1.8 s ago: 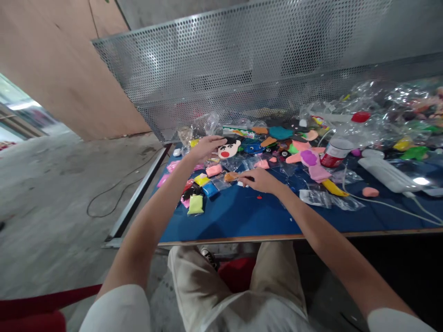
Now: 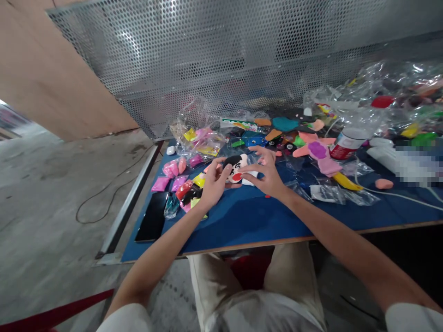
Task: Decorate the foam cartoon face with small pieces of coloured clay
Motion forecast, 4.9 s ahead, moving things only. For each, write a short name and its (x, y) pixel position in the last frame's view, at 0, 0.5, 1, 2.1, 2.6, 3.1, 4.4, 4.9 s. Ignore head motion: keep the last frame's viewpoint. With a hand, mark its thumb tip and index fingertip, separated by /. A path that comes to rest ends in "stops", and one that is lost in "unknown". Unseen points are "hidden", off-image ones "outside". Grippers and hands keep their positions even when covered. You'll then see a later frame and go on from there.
foam cartoon face: (236, 169) (233, 169) (233, 169) (209, 148) (218, 145) (219, 156) stops
left hand: (233, 164)/(230, 161) (245, 179)/(236, 169) (244, 179)/(236, 170) (214, 156)/(212, 149) (218, 150)/(219, 144) (212, 140)/(210, 145) (204, 221)/(205, 211) (202, 221)/(202, 210)
right hand: (240, 174)/(236, 172) (240, 172)/(248, 168) (243, 179)/(234, 180) (253, 165)/(243, 167) (248, 168)/(240, 166) (249, 165)/(243, 164) (254, 141)/(256, 142) (253, 144)/(253, 150)

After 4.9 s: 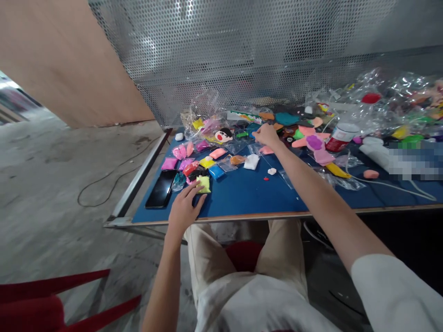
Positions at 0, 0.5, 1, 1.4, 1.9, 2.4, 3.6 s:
foam cartoon face: (224, 136) (224, 136) (224, 136) (224, 136) (224, 136) (224, 136) (213, 141)
clear plastic bag: (236, 147) (236, 147) (238, 146) (235, 179) (242, 178) (248, 94) hidden
left hand: (204, 195)/(204, 187) (205, 195)/(204, 187) (203, 193)/(203, 188) (238, 192)/(224, 164) (231, 179)/(238, 171) (208, 124)/(209, 120) (215, 147)/(215, 140)
right hand: (255, 134)/(255, 141) (261, 132)/(259, 137) (245, 136)/(243, 141) (247, 174)/(248, 180) (257, 175)/(254, 167) (272, 108)/(274, 114) (247, 153)/(244, 155)

